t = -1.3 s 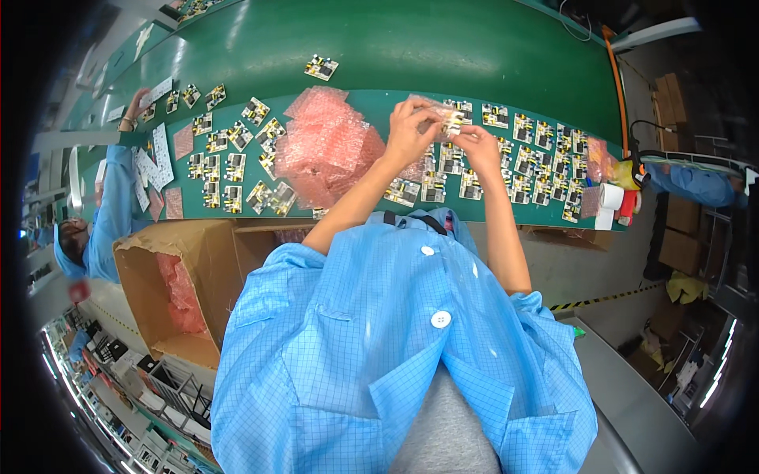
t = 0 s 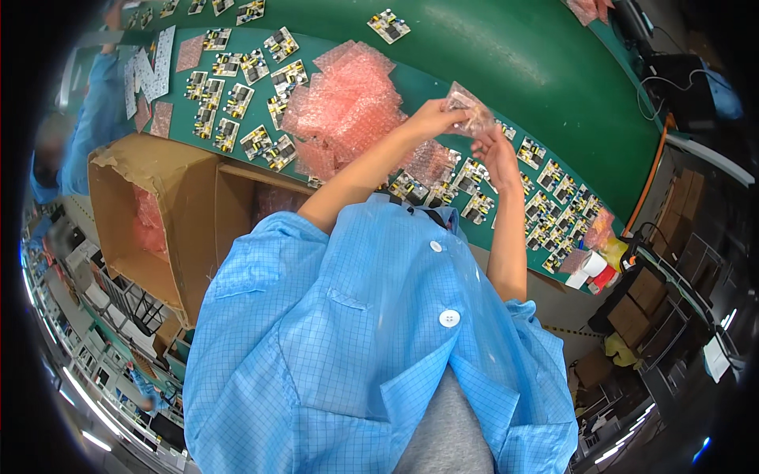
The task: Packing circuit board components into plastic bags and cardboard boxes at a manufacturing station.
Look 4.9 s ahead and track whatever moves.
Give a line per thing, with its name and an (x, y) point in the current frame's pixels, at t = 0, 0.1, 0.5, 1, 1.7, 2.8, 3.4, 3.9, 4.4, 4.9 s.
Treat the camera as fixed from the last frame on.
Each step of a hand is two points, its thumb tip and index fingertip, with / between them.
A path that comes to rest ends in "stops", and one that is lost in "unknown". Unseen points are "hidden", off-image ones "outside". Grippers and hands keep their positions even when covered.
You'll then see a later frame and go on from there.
circuit board with yellow and black parts: (471, 116) (471, 114) (456, 108) stops
circuit board with yellow and black parts: (389, 26) (389, 26) (389, 26) (389, 26) (405, 33) (485, 141) (513, 142) (500, 136) (495, 129) (490, 134)
pink bubble wrap bag: (427, 161) (427, 161) (427, 161) (424, 167) (406, 136) (442, 105) (442, 118) (440, 113) (439, 115) (446, 116)
left hand: (470, 114)/(473, 111) (472, 120)/(475, 114) (411, 123)/(414, 102) (435, 140)/(450, 115) (391, 112)/(386, 119) (438, 125)/(444, 119) (453, 104)/(451, 99) (458, 122)/(460, 113) (455, 122)/(456, 117) (456, 130)/(458, 124)
right hand: (485, 130)/(480, 128) (477, 123)/(473, 124) (460, 123)/(476, 120) (444, 157)/(446, 152) (405, 54)/(427, 26) (491, 144)/(483, 144) (508, 163)/(508, 155) (490, 151)/(497, 142) (488, 145)/(493, 134) (485, 147)/(492, 137)

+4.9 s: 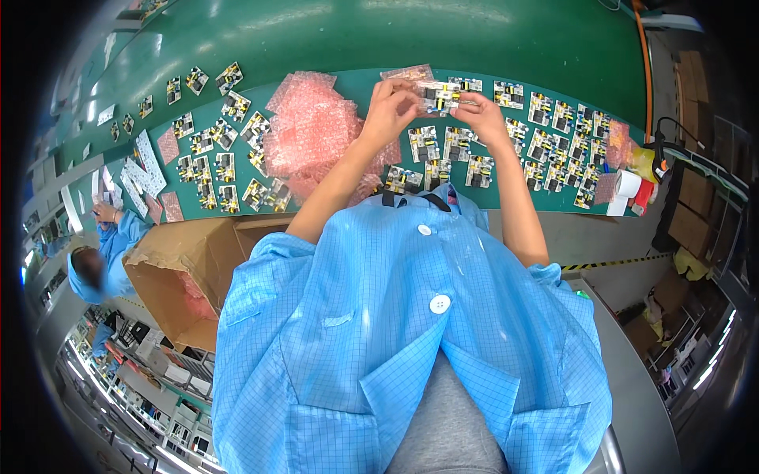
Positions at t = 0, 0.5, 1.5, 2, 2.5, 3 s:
circuit board with yellow and black parts: (439, 97) (443, 137) (418, 166) (418, 174) (436, 168) (436, 139)
pink bubble wrap bag: (409, 97) (416, 121) (400, 145) (405, 147) (423, 137) (430, 120)
left hand: (416, 108)/(415, 101) (421, 131)/(418, 125) (408, 145)/(404, 139) (418, 151)/(418, 144) (432, 149)/(434, 142) (410, 97)/(411, 92)
right hand: (453, 110)/(458, 96) (453, 136)/(461, 120) (431, 152)/(438, 138) (432, 156)/(432, 144) (446, 146)/(445, 145) (449, 137)/(450, 120)

